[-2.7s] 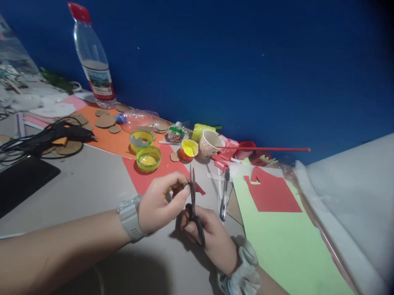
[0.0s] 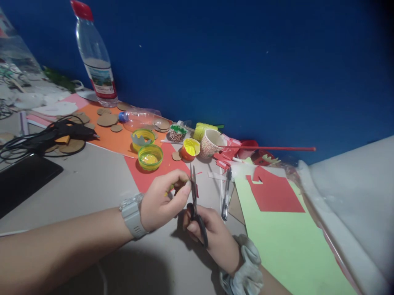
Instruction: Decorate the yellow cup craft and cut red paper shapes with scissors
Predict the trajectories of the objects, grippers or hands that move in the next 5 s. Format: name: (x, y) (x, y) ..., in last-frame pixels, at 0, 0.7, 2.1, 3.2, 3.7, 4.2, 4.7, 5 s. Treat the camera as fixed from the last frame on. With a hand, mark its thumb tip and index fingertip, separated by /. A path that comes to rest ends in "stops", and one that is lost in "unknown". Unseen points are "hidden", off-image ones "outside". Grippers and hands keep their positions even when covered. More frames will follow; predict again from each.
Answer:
small red paper piece: (193, 187) (194, 186) (193, 187) (197, 187) (194, 185) (196, 179) stops
right hand: (187, 223)/(189, 231) (187, 223)/(188, 231) (189, 225)/(189, 232) (194, 226)/(191, 233) (196, 226)/(189, 233) (196, 220)/(190, 229) (193, 219)/(189, 228) (193, 219)/(189, 228)

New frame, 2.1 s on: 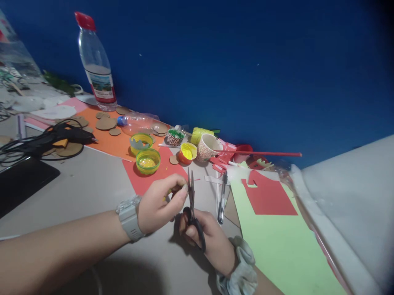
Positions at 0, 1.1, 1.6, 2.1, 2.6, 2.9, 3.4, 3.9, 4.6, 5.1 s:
black-handled scissors: (192, 211) (194, 210) (194, 211) (196, 208) (196, 207) (196, 207) (196, 207) (198, 208) (232, 198) (230, 192)
small red paper piece: (190, 190) (193, 191) (191, 189) (193, 183) (193, 183) (193, 184) (193, 185) (195, 185) (199, 201) (198, 201)
left hand: (184, 189)/(182, 197) (186, 191)/(187, 197) (187, 189)/(184, 196) (188, 184)/(181, 190) (189, 184)/(179, 191) (189, 184)/(180, 191) (190, 183)/(181, 190) (195, 184)/(185, 192) (197, 205)/(197, 213) (196, 201)/(195, 208)
right hand: (186, 228)/(185, 236) (190, 229)/(188, 236) (192, 229)/(186, 236) (192, 223)/(186, 232) (190, 223)/(186, 232) (190, 222)/(186, 231) (190, 222)/(187, 230) (189, 221)/(187, 230) (199, 196)/(201, 207) (199, 194)/(202, 205)

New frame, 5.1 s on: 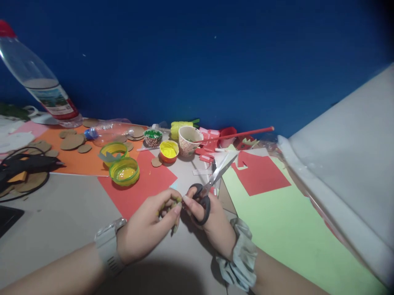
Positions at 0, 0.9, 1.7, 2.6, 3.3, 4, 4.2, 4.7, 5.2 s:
black-handled scissors: (207, 188) (204, 193) (231, 181) stops
small red paper piece: (183, 202) (167, 176) (171, 178) (177, 182) (174, 183) (173, 191) (172, 193) (171, 190) (169, 186)
left hand: (181, 203)/(182, 210) (165, 176)/(164, 183) (170, 180)/(170, 185) (174, 187)/(178, 187) (174, 186)/(176, 192) (171, 183)/(173, 199) (170, 181)/(169, 195) (169, 178)/(166, 193) (168, 178)/(164, 195)
right hand: (182, 196)/(189, 206) (185, 202)/(178, 192) (248, 184)/(240, 182) (180, 182)/(181, 174) (174, 177)/(178, 180) (178, 191)/(175, 194) (176, 193)/(171, 197) (176, 191)/(175, 189) (171, 188)/(173, 193)

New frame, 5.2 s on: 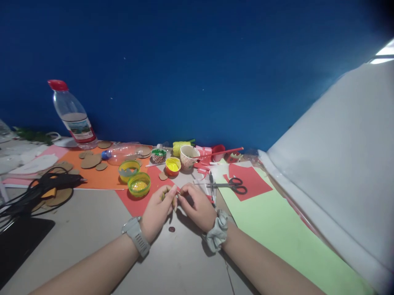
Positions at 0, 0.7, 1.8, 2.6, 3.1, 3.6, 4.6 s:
red paintbrush: (218, 153) (218, 153) (218, 153) (218, 153) (215, 125) (217, 119) (213, 121)
right hand: (180, 195)/(181, 199) (178, 200)/(179, 198) (184, 196)/(179, 195) (205, 172)/(205, 173) (204, 123)/(201, 133) (211, 118)/(204, 128) (203, 127)/(202, 134)

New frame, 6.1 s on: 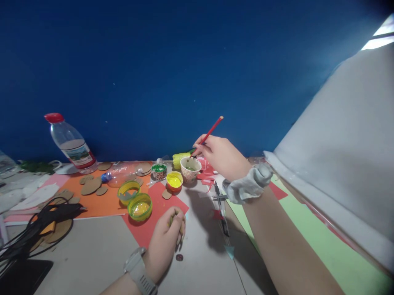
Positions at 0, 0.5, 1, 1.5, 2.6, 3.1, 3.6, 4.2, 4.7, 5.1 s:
red paintbrush: (206, 138) (205, 142) (206, 143) (205, 141) (205, 138) (202, 140) (201, 144) stops
right hand: (199, 144)/(194, 149) (195, 145)/(194, 155) (200, 146)/(196, 153) (200, 145)/(199, 151) (196, 144)/(195, 150) (195, 145)/(192, 150) (197, 147)/(193, 154) (197, 149)/(193, 158) (192, 145)/(196, 157) (196, 147)/(199, 157)

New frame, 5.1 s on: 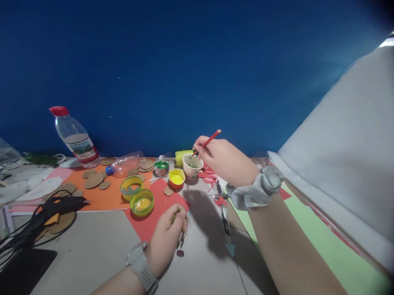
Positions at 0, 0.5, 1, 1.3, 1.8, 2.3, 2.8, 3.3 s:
red paintbrush: (205, 144) (205, 144) (206, 146) (206, 146) (207, 147) (207, 149) (225, 145) (233, 135)
right hand: (199, 145)/(201, 156) (199, 147)/(200, 156) (200, 147)/(199, 157) (202, 148)/(197, 156) (203, 151)/(196, 154) (203, 154)/(196, 155) (212, 149)/(209, 158) (216, 130)/(221, 157)

